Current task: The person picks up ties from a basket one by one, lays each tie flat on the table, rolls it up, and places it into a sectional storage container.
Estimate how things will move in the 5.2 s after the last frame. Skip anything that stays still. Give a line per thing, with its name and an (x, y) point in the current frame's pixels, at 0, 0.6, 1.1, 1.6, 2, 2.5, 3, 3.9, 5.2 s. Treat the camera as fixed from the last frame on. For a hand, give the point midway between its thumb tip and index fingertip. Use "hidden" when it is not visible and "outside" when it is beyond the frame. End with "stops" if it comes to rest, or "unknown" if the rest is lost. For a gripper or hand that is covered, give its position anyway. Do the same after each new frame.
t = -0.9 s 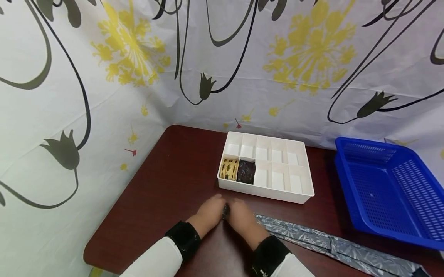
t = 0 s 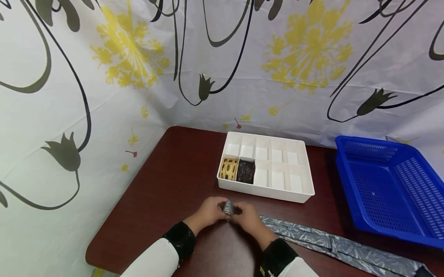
left hand: (232, 212) (233, 215) (236, 218) (236, 217) (236, 219) (236, 221) (235, 218) (235, 218) (238, 216)

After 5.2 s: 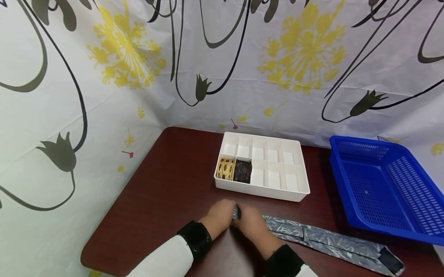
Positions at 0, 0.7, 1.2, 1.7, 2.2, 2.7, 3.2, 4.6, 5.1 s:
gray leaf-patterned tie: (316, 238) (314, 237) (312, 238) (312, 238) (311, 238) (310, 239) (309, 239) stops

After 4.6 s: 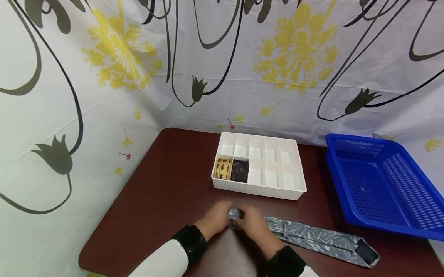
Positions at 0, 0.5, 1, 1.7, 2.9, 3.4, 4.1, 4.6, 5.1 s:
gray leaf-patterned tie: (304, 235) (304, 236) (302, 235) (300, 234) (299, 234) (298, 234) (298, 233) (297, 233) (295, 231)

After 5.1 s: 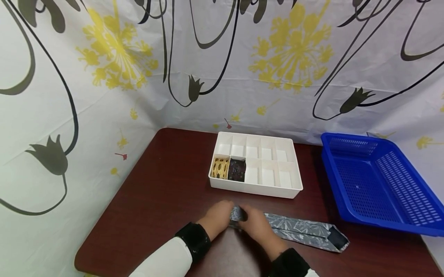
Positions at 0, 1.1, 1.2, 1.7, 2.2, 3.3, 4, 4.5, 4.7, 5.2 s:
gray leaf-patterned tie: (291, 229) (289, 227) (289, 227) (289, 227) (289, 226) (286, 225) (285, 223) stops

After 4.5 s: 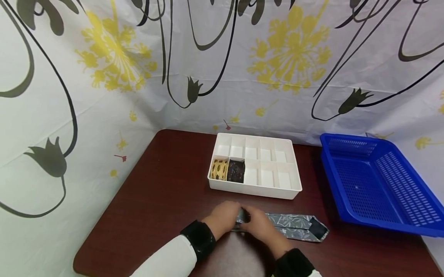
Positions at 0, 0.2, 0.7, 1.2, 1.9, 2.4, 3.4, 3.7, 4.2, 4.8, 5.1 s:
left hand: (239, 218) (239, 218) (239, 219) (238, 219) (244, 221) (241, 220) (243, 219) (244, 220) (241, 219) (248, 220) (246, 220)

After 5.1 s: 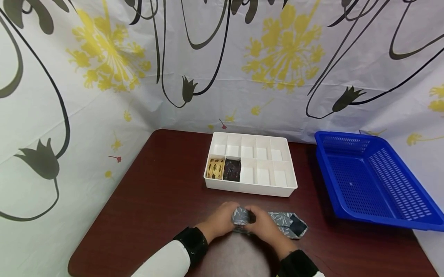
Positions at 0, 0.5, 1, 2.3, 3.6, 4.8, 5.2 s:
gray leaf-patterned tie: (277, 219) (276, 218) (275, 216) (245, 218) stops

